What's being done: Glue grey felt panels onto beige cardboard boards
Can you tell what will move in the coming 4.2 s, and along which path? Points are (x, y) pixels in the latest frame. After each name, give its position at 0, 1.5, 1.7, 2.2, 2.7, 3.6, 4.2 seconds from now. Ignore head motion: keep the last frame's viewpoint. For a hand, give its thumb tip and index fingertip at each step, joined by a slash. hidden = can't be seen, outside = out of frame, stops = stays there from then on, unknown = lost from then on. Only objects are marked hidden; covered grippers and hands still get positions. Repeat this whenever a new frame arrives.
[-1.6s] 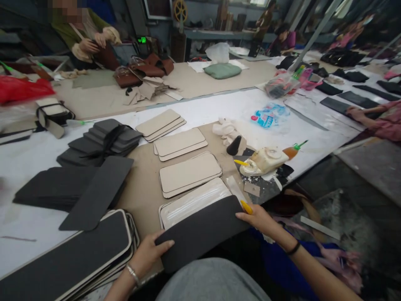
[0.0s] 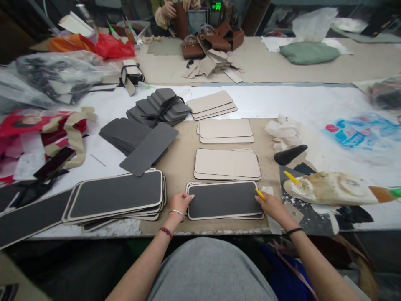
right hand: (256, 196)/(257, 198) (258, 196)/(262, 202) stops

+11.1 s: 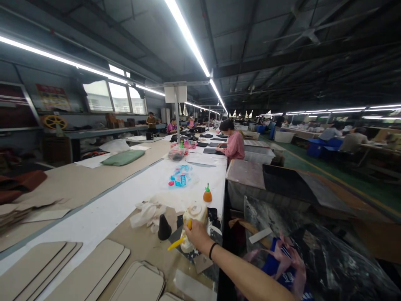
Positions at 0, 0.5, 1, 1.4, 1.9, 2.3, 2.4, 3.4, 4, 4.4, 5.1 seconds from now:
yellow glue brush: (189, 226) (204, 225) (170, 299) outside outside outside outside outside outside (184, 293) outside
right hand: (186, 227)/(186, 228) (194, 223)/(195, 225) unknown

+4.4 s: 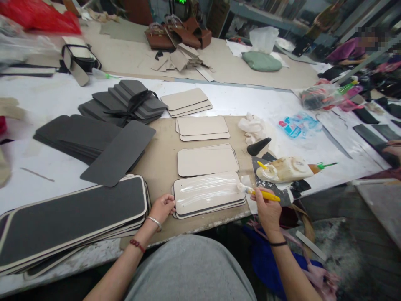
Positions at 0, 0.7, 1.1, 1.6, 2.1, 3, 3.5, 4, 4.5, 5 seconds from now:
yellow glue brush: (261, 194) (216, 194) (234, 192) (255, 200) (262, 185) hidden hidden (247, 169) (265, 203) (249, 191)
grey felt panel: (120, 152) (120, 152) (120, 152) (120, 152) (120, 152) (120, 152) (125, 155) (180, 173) (211, 212) (209, 194)
left hand: (178, 202)/(174, 201) (177, 201)/(174, 201) (177, 201)/(174, 201) (179, 201)/(175, 201) (179, 201)/(175, 201) (173, 204)/(175, 202) (108, 162)/(99, 159) (160, 182)/(168, 176) (196, 209)/(189, 210) (183, 183)/(179, 188)
right hand: (257, 190)/(257, 192) (209, 190)/(210, 191) (224, 190)/(225, 190) (249, 197)/(249, 198) (254, 179)/(254, 181) unknown

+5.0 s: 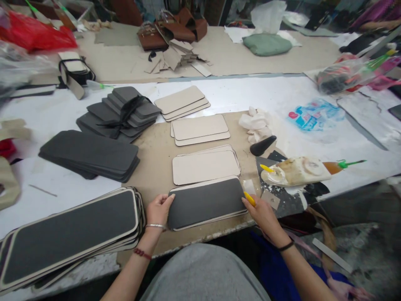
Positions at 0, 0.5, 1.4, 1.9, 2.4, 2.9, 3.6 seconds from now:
left hand: (174, 195)/(172, 199) (173, 195)/(171, 203) (173, 205)/(170, 202) (174, 204)/(170, 202) (172, 203)/(170, 198) (173, 199)/(171, 191) (180, 202)/(177, 203)
right hand: (244, 199)/(246, 205) (242, 197)/(244, 201) (242, 197)/(244, 199) (242, 197)/(243, 198) (241, 197)/(243, 198) (241, 197)/(243, 198) (244, 193)/(245, 194)

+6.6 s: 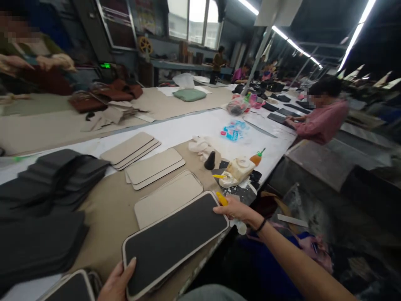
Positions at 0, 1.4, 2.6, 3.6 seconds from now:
yellow glue brush: (224, 202) (169, 220) (70, 297) (153, 227)
grey felt panel: (175, 241) (99, 291) outside outside
beige cardboard board: (175, 242) (97, 294) outside outside
left hand: (138, 261)/(134, 253) outside unknown
right hand: (213, 209)/(221, 211) (156, 232)/(172, 230) outside (138, 217)/(145, 227)

